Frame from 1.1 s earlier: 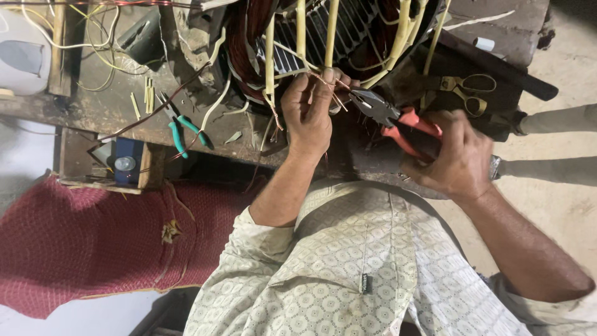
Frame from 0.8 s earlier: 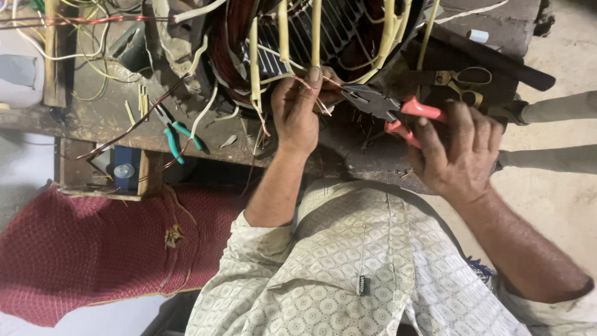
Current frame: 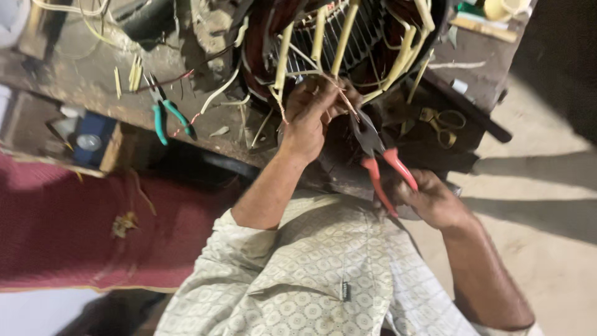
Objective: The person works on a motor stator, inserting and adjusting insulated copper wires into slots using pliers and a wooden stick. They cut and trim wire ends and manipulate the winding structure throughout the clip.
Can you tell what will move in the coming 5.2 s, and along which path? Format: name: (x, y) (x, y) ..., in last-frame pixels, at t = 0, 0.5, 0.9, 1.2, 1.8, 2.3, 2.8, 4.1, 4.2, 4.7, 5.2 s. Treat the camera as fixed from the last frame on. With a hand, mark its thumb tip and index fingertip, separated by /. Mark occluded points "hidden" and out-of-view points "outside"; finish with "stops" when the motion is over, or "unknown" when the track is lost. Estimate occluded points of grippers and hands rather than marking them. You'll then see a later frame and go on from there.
red-handled combination pliers: (376, 153) (419, 114) (395, 100) (379, 106) (381, 103) (374, 105) (389, 117) (422, 68) (424, 67) (413, 71) (418, 75)
twisted copper wire lead: (342, 96) (344, 89) (340, 89) (344, 88) (345, 86) (339, 90) (333, 87) (351, 75) stops
left hand: (334, 90)/(341, 89) (352, 108)/(352, 101) (345, 108)/(344, 102) (348, 113)/(347, 106) (346, 113)/(345, 107) (340, 115)/(341, 111) (338, 104)/(335, 101) (368, 97)/(375, 89) (370, 97)/(378, 92) (367, 100)/(376, 100) (366, 103)/(373, 103)
right hand: (398, 188)/(390, 192) (424, 144)/(423, 130) (415, 128)/(402, 94) (399, 131)/(386, 96) (398, 123)/(400, 96) (391, 111)/(405, 99) (403, 146)/(404, 132) (477, 90)/(470, 68) (489, 78)/(492, 64) (495, 79)/(484, 62) (487, 91)/(475, 71)

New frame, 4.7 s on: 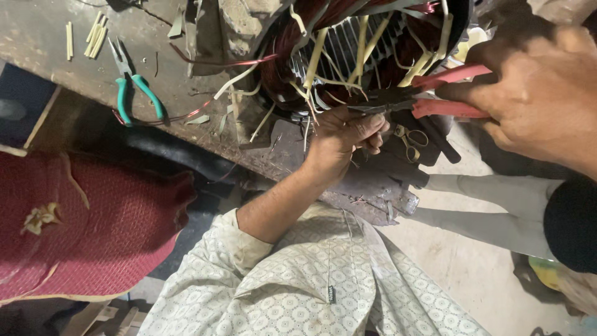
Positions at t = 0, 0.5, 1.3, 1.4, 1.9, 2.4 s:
red-handled combination pliers: (412, 97) (415, 101) (405, 99) (405, 99) (395, 106) (383, 150)
twisted copper wire lead: (363, 93) (363, 94) (360, 93) (360, 93) (355, 92) (347, 88)
left hand: (375, 118)/(380, 118) (373, 121)/(379, 121) (370, 119)/(378, 121) (367, 119)/(375, 121) (360, 119)/(363, 115) (353, 109)/(353, 97)
right hand: (482, 118)/(474, 102) (473, 126)/(463, 107) (455, 122)/(453, 96) (451, 121)/(443, 90) (431, 132)/(441, 103) (392, 180)/(385, 172)

